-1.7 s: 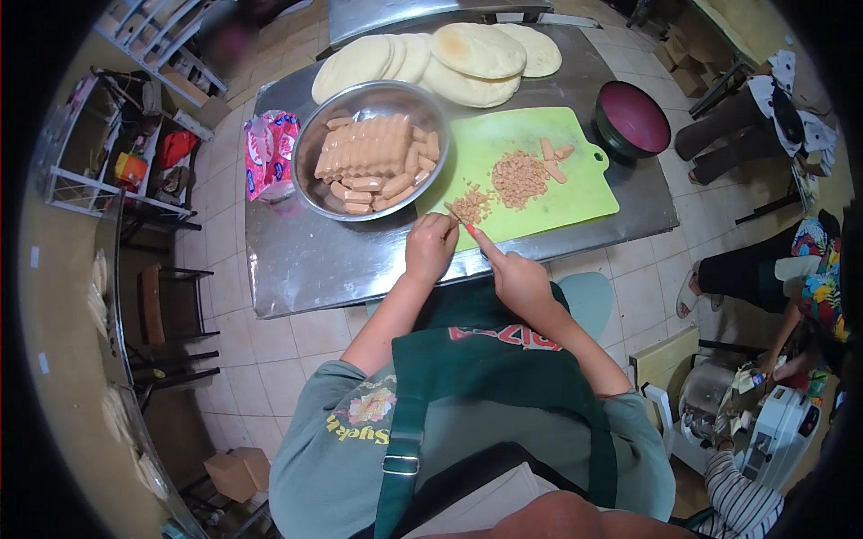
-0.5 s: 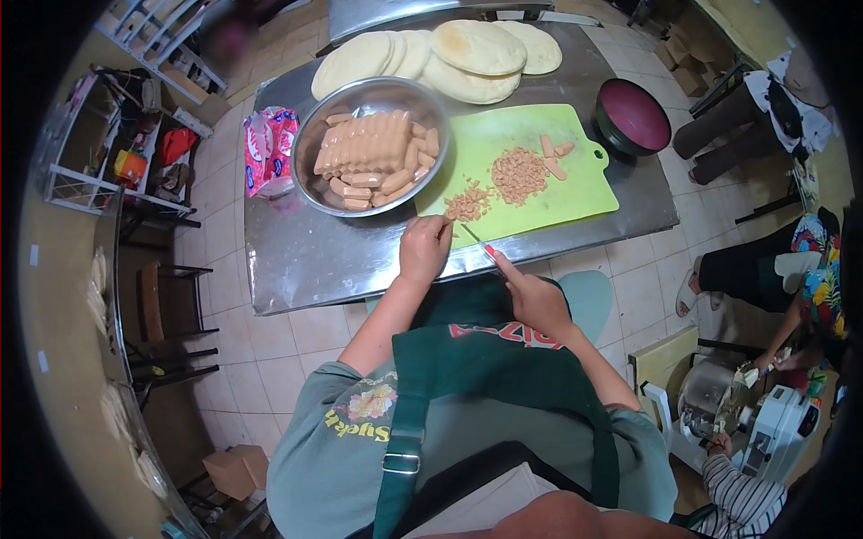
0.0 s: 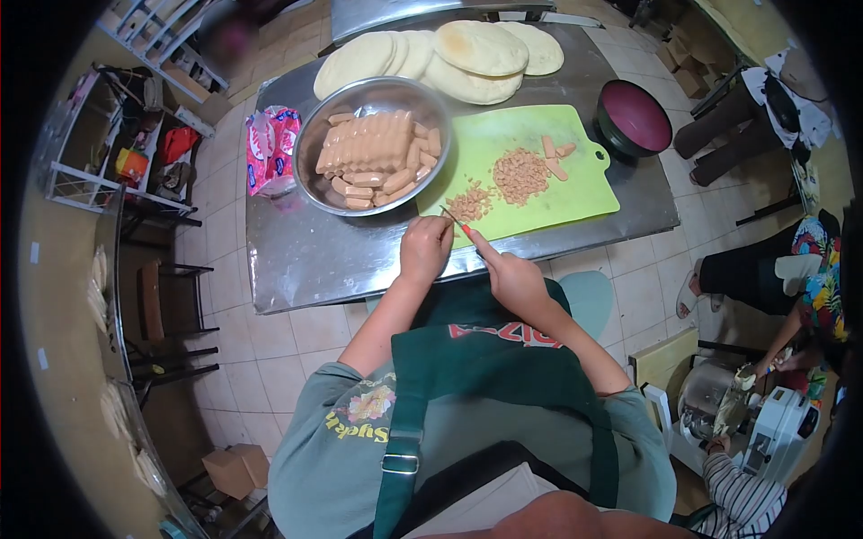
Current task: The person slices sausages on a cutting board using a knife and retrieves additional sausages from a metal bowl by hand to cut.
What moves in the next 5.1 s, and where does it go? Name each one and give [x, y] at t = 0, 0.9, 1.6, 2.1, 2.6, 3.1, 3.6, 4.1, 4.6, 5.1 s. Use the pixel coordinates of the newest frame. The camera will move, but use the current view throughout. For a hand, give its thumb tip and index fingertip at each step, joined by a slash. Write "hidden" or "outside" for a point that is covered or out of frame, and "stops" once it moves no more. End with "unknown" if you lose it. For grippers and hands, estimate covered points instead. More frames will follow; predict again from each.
red-handled knife: [467, 230] [506, 234] [487, 216] [477, 211] [501, 240] [478, 214] [497, 241] [479, 222] [496, 242] [479, 229]
left hand: [450, 227]/[449, 225] [468, 212]/[464, 212] [466, 211]/[463, 207] [462, 211]/[462, 209] [460, 212]/[458, 214] [461, 212]/[459, 210] [458, 213]/[457, 213] [458, 214]/[459, 212] [454, 211]/[444, 208] [453, 212]/[447, 209]
right hand: [494, 267]/[473, 230] [530, 271]/[517, 236] [507, 256]/[498, 219] [494, 249]/[484, 210] [522, 279]/[511, 242] [500, 250]/[486, 215] [520, 279]/[508, 243] [508, 264]/[488, 224] [518, 280]/[503, 244] [510, 267]/[488, 231]

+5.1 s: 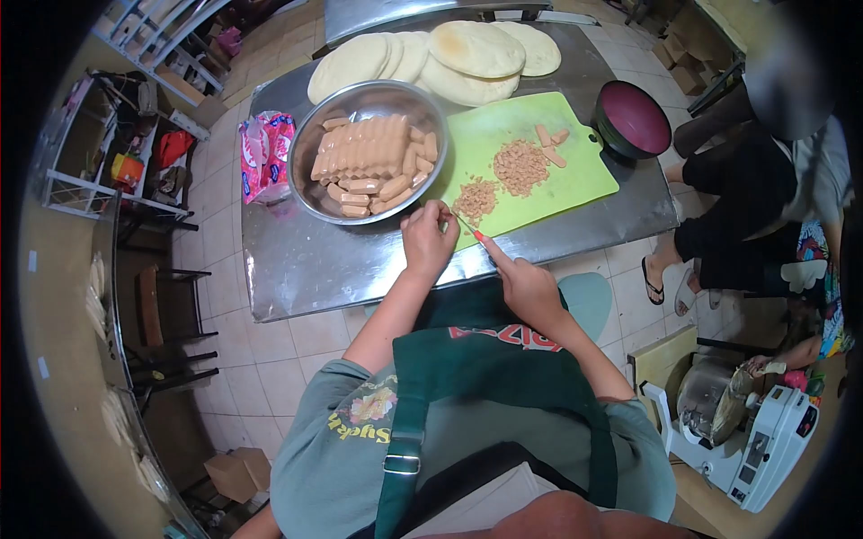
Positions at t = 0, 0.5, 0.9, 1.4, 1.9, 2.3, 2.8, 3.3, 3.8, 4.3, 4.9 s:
red-handled knife: [477, 236] [492, 245] [504, 250] [571, 148] [579, 149] [580, 149] [580, 150] [579, 150] [580, 151] [581, 152] [587, 154]
small heap of diced sausage: [476, 199] [476, 199] [476, 199] [476, 199] [483, 196] [486, 194] [483, 196] [492, 195] [535, 175] hidden hidden
left hand: [450, 217]/[444, 215] [452, 223]/[444, 216] [459, 230]/[447, 219] [475, 236]/[453, 192] [481, 216]/[477, 201] [482, 206]/[477, 201] [471, 201]/[464, 190] [513, 218]/[483, 161] [543, 144]/[515, 122] [526, 123]/[521, 83] [568, 144]/[556, 136]
right hand: [509, 273]/[487, 238] [516, 283]/[503, 247] [525, 280]/[516, 241] [567, 181]/[574, 159] [567, 179]/[570, 165] stops

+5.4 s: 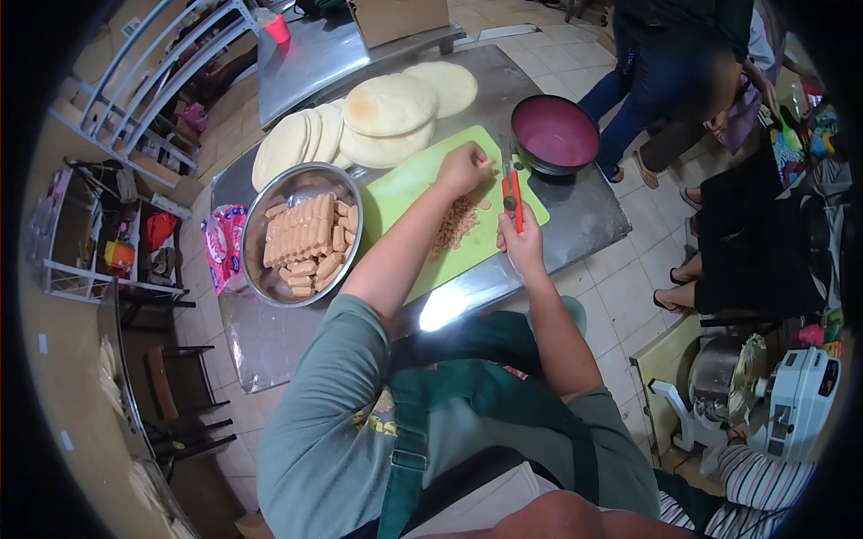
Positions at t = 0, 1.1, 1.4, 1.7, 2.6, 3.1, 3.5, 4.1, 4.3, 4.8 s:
red-handled knife: [511, 185] [449, 265] [463, 265] [442, 279] [433, 272] [452, 282] [423, 268] [451, 288] [459, 294] [427, 269]
short sausage piece: [483, 163] [414, 261] [414, 257] stops
left hand: [494, 176]/[484, 166] [402, 273]/[411, 264] [402, 274]/[411, 262] [404, 273]/[412, 262] [404, 273]/[410, 263] stops
right hand: [501, 215]/[503, 202] [469, 291]/[464, 271] [478, 292]/[476, 270] [461, 306]/[457, 280] [453, 302]/[439, 271] [474, 316]/[461, 285] [447, 296]/[430, 266] [475, 324]/[462, 294] [482, 327]/[469, 296] [451, 302]/[435, 270]

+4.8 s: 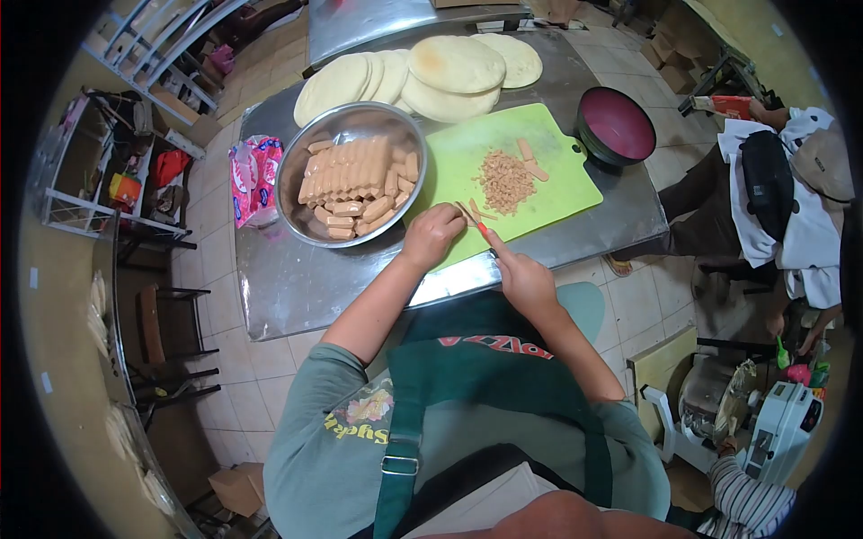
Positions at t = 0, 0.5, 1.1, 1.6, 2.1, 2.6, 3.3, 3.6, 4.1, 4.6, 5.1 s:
red-handled knife: [483, 229] [481, 229] [483, 234] [509, 257] [567, 191] [581, 165] [580, 162] [579, 162] [579, 161] [578, 162] [573, 186]
halved sausage piece: [535, 170] [535, 170] [535, 170] [535, 170] [535, 170] hidden hidden hidden [515, 121] [440, 221] [436, 230]
left hand: [458, 230]/[460, 225] [457, 228]/[462, 223] [457, 228]/[461, 225] [457, 228]/[462, 225] [489, 193]/[494, 181] [536, 178]/[532, 162] [529, 155]/[519, 140] [532, 154]/[525, 142] [516, 133]/[513, 119] [443, 235]/[438, 221] [425, 233]/[429, 217]
right hand: [500, 266]/[491, 231] [500, 266]/[490, 230] [504, 272]/[492, 238] [530, 280]/[527, 247] [568, 218]/[574, 191] [572, 191]/[591, 163] [569, 192]/[585, 166] [568, 193]/[583, 167] [568, 191]/[583, 165] [568, 190]/[587, 163] [561, 218]/[579, 189]

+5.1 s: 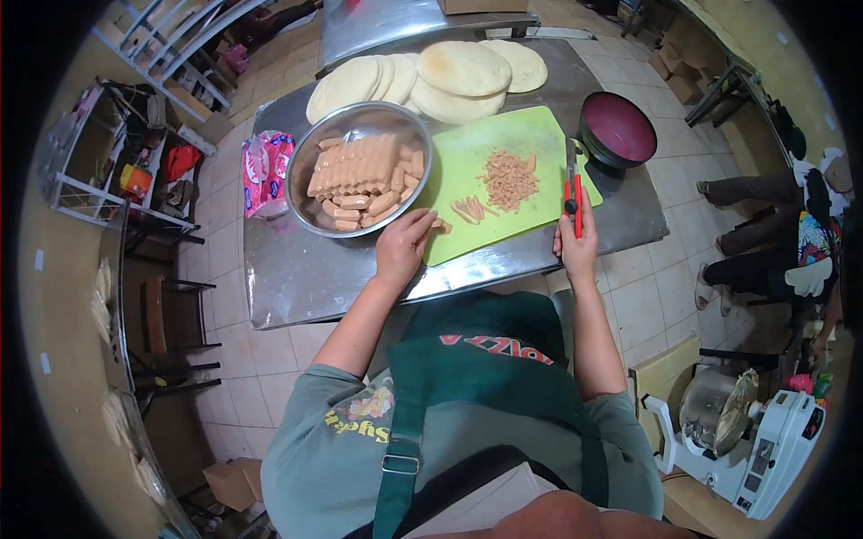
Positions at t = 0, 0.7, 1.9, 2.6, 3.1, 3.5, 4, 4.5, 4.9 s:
red-handled knife: [574, 186] [485, 232] [485, 242] [472, 227] [496, 258] [472, 231] [481, 245] [491, 255] [473, 233]
halved sausage piece: [440, 225] [461, 237] [458, 219] [458, 218] [460, 220] [459, 219] [459, 218] [451, 222] [457, 218]
left hand: [429, 228]/[433, 212] [457, 245]/[462, 234] [461, 231]/[458, 229] [459, 233]/[457, 229] [458, 232]/[457, 230] [459, 234]/[456, 231] [459, 233]/[458, 231] [436, 234]/[435, 224] [453, 232]/[452, 227]
right hand: [562, 218]/[580, 189] [507, 265]/[495, 231] [504, 276]/[491, 242] [490, 259]/[482, 228] [517, 294]/[508, 261] [491, 263]/[482, 230] [505, 277]/[487, 245] [513, 287]/[502, 255] [492, 266]/[482, 233]

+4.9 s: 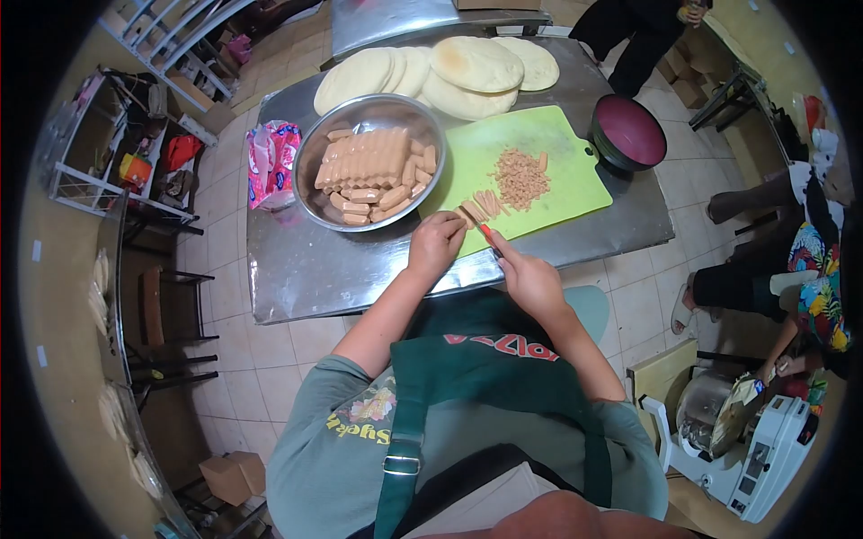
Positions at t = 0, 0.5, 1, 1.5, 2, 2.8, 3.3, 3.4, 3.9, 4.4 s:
red-handled knife: [485, 230] [482, 231] [505, 245] [477, 230] [511, 253] [590, 166] [589, 166] [589, 166] [583, 166] [483, 229]
halved sausage piece: [542, 160] [542, 160] [542, 160] [542, 160] [542, 160] [548, 160] [551, 160] [553, 152] [472, 216] [458, 225]
left hand: [464, 229]/[463, 224] [464, 229]/[464, 225] [466, 230]/[462, 227] [466, 231]/[463, 229] [464, 229]/[461, 227] [539, 158]/[537, 157] [551, 162]/[545, 158] [555, 157]/[549, 153] [465, 228]/[473, 218] [459, 244]/[460, 235]
right hand: [503, 264]/[494, 230] [502, 263]/[488, 232] [525, 279]/[514, 245] [498, 263]/[483, 230] [530, 280]/[523, 244] [576, 192]/[597, 168] [575, 194]/[596, 166] [576, 194]/[596, 166] [571, 194]/[590, 167] [501, 266]/[495, 230]

